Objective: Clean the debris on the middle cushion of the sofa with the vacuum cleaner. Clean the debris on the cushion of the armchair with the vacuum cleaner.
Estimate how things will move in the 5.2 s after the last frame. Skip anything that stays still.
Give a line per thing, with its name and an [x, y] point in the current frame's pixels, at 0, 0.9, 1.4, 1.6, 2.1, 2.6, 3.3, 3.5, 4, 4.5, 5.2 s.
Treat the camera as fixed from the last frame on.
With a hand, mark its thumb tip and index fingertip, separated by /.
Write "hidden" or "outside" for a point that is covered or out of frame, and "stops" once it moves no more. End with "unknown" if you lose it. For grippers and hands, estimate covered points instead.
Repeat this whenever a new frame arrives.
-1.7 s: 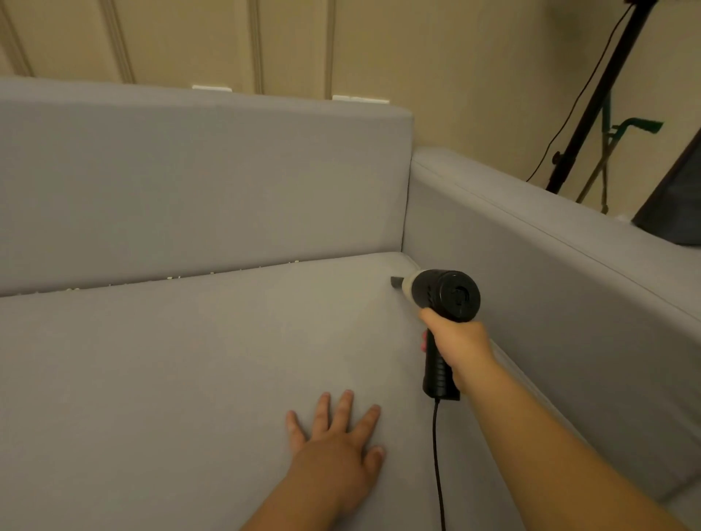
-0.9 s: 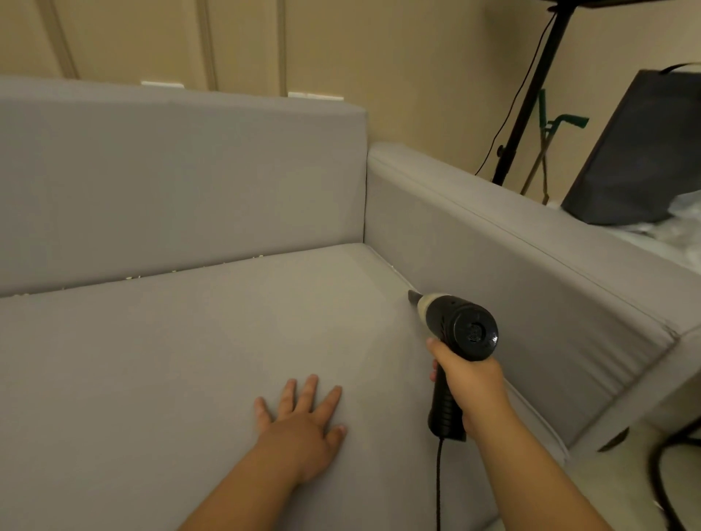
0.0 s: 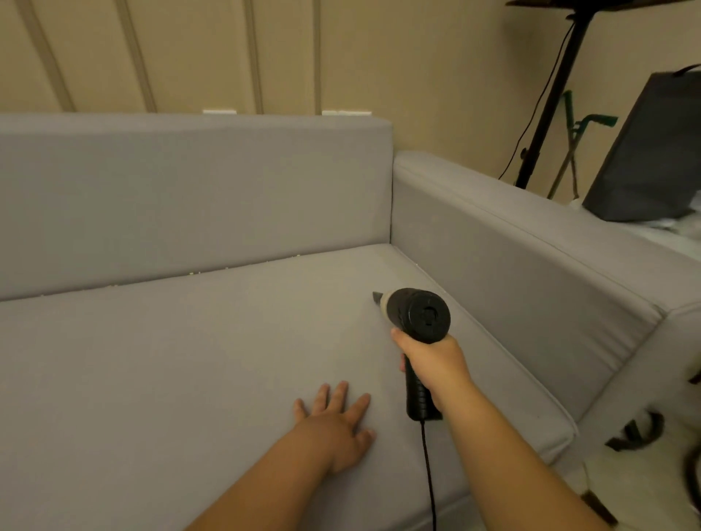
black handheld vacuum cleaner: [416, 316] [349, 380] [318, 317] [286, 328] [230, 385] [189, 444] [211, 292] [130, 227] hidden hidden hidden
left hand: [371, 428]/[366, 391] [292, 445]/[286, 405] [176, 427]/[168, 394] [162, 428]/[153, 396] [105, 481]/[84, 448] [108, 513]/[91, 473] [134, 356]/[119, 345] [51, 323]/[38, 323] unknown
right hand: [392, 335]/[400, 348] [333, 419]/[346, 427] [296, 340]/[306, 350] [265, 353]/[278, 363] [207, 430]/[224, 429] [170, 505]/[199, 511] [204, 326]/[219, 331] [121, 260]/[141, 270] unknown

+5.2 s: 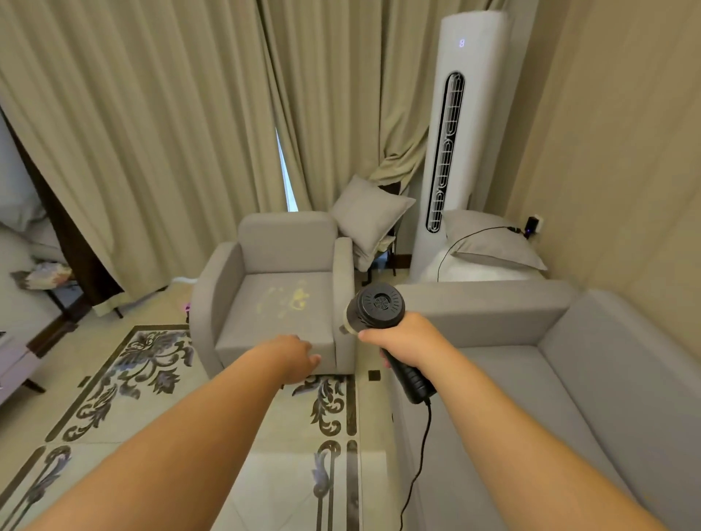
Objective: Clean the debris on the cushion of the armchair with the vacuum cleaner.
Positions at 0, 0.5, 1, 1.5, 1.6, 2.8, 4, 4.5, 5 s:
black handheld vacuum cleaner: [377, 312] [318, 242] [295, 236] [285, 266] [285, 269] [288, 280] [275, 285] [276, 286] [278, 291]
left hand: [318, 351]/[307, 341] [282, 273]/[274, 272] [273, 265]/[267, 268] [266, 300]/[263, 300] [267, 303]/[266, 301] [272, 316]/[271, 308] [270, 321]/[266, 310] [267, 319]/[263, 308] [272, 328]/[267, 318]
right hand: [360, 336]/[373, 337] [306, 256]/[315, 258] [287, 244]/[292, 248] [279, 275]/[281, 275] [280, 277]/[282, 277] [283, 288]/[286, 285] [271, 292]/[273, 290] [273, 294]/[275, 290] [275, 299]/[277, 296]

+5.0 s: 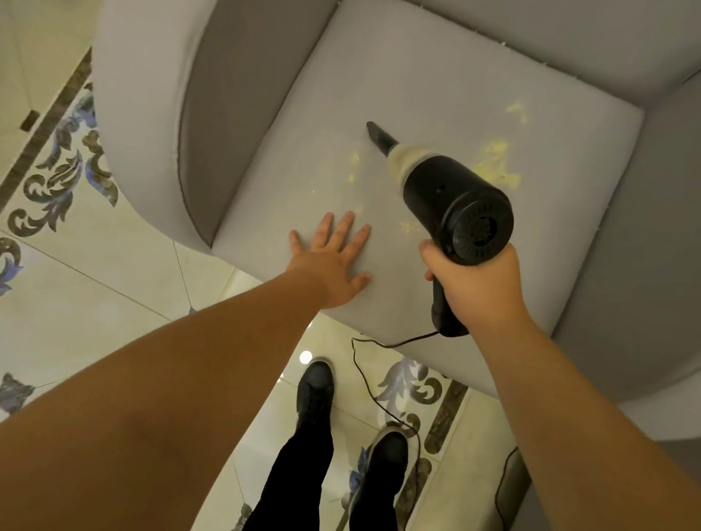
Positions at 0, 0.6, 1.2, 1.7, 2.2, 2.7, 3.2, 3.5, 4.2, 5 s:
black handheld vacuum cleaner: [453, 209] [419, 186] [474, 247] [440, 258] [407, 297] [439, 290] [454, 364] [462, 333] [481, 301] [590, 165]
left hand: [370, 274]/[366, 224] [366, 279]/[365, 226] [359, 286]/[356, 237] [361, 292]/[357, 240] [340, 297]/[336, 246] [338, 307]/[346, 259] [352, 322]/[356, 275] [355, 318]/[362, 276] [370, 314]/[379, 270] [409, 247]/[409, 188]
right hand: [425, 243]/[442, 235] [393, 219]/[402, 219] [434, 277]/[456, 273] [409, 289]/[422, 285] [380, 332]/[401, 324] [409, 324]/[425, 319] [424, 402]/[447, 391] [430, 368]/[453, 364] [449, 330]/[469, 319] [542, 191]/[553, 195]

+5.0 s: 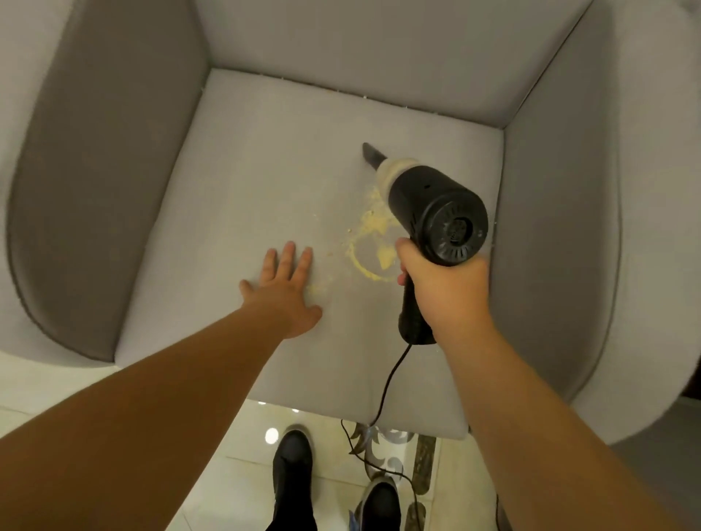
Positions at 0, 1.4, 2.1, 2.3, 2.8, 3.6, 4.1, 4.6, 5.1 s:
black handheld vacuum cleaner: [434, 215] [377, 173] [278, 105] [255, 145] [353, 180] [279, 252] [348, 287] [392, 282] [385, 335]
left hand: [320, 307]/[307, 249] [304, 288]/[290, 235] [268, 273]/[250, 228] [269, 274]/[249, 227] [269, 272]/[249, 227] [262, 321]/[250, 274] [285, 346]/[277, 298] [302, 346]/[290, 296] [294, 354]/[271, 304]
right hand: [402, 245]/[411, 248] [355, 207]/[359, 212] [265, 144]/[270, 144] [247, 185]/[254, 191] [337, 219]/[343, 216] [271, 295]/[280, 296] [334, 330]/[342, 323] [369, 319]/[374, 320] [356, 375]/[368, 366]

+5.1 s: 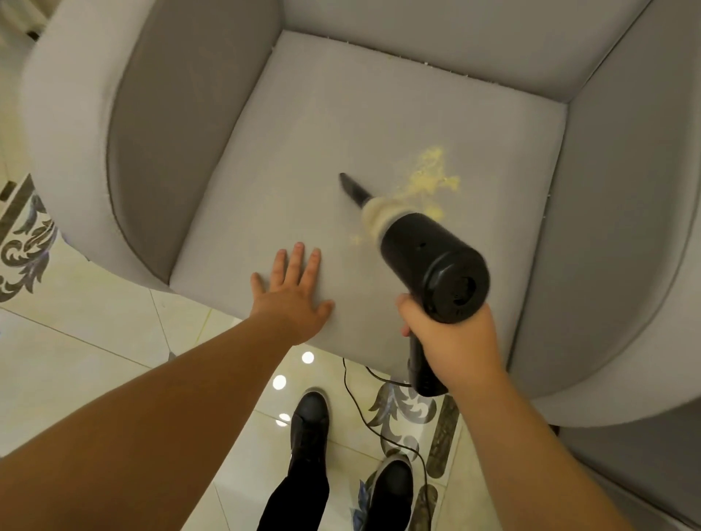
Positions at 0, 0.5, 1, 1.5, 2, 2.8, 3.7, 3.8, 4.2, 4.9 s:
black handheld vacuum cleaner: [432, 266] [488, 316] [443, 359] [469, 405] [511, 409] [514, 375] [508, 351] [514, 346] [518, 322] [514, 302]
left hand: [332, 298]/[315, 248] [327, 311]/[312, 262] [327, 312]/[311, 264] [330, 313]/[312, 264] [359, 317]/[350, 269] [363, 316]/[353, 269] [363, 313]/[354, 266] [364, 308]/[359, 261] [396, 305]/[391, 258] [395, 308]/[390, 258]
right hand: [398, 302]/[410, 296] [446, 348]/[456, 341] [417, 407]/[443, 396] [436, 456]/[467, 434] [467, 446]/[503, 441] [461, 396]/[498, 397] [459, 371]/[485, 364] [466, 363]/[488, 356] [472, 335]/[489, 330] [466, 318]/[483, 311]

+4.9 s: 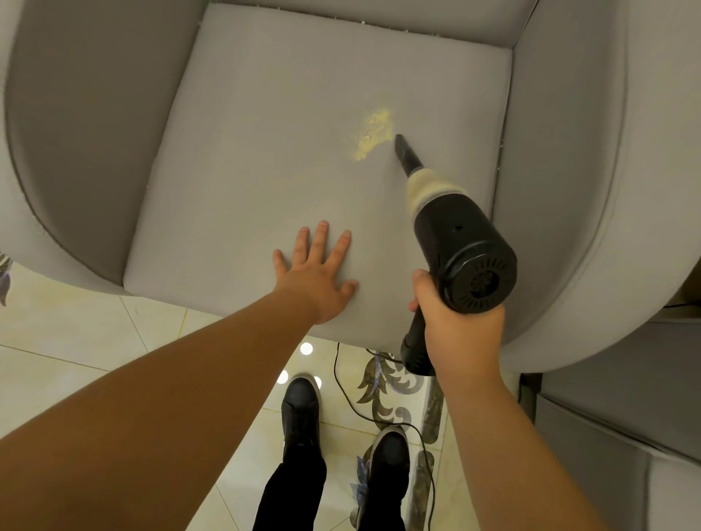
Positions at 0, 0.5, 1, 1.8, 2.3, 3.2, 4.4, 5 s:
black handheld vacuum cleaner: [461, 252] [471, 219] [441, 241] [464, 180] [439, 178] [445, 216] [457, 177] [469, 339]
left hand: [357, 279]/[346, 229] [355, 280]/[344, 230] [359, 281]/[345, 230] [346, 253]/[333, 211] [350, 253]/[333, 209] [348, 249]/[334, 209] [306, 262]/[300, 222] [352, 306]/[347, 264]
right hand: [415, 275]/[435, 267] [429, 247]/[442, 245] [404, 267]/[419, 268] [427, 208]/[436, 210] [406, 204]/[420, 204] [408, 242]/[422, 243] [414, 199]/[430, 201] [418, 367]/[444, 372]

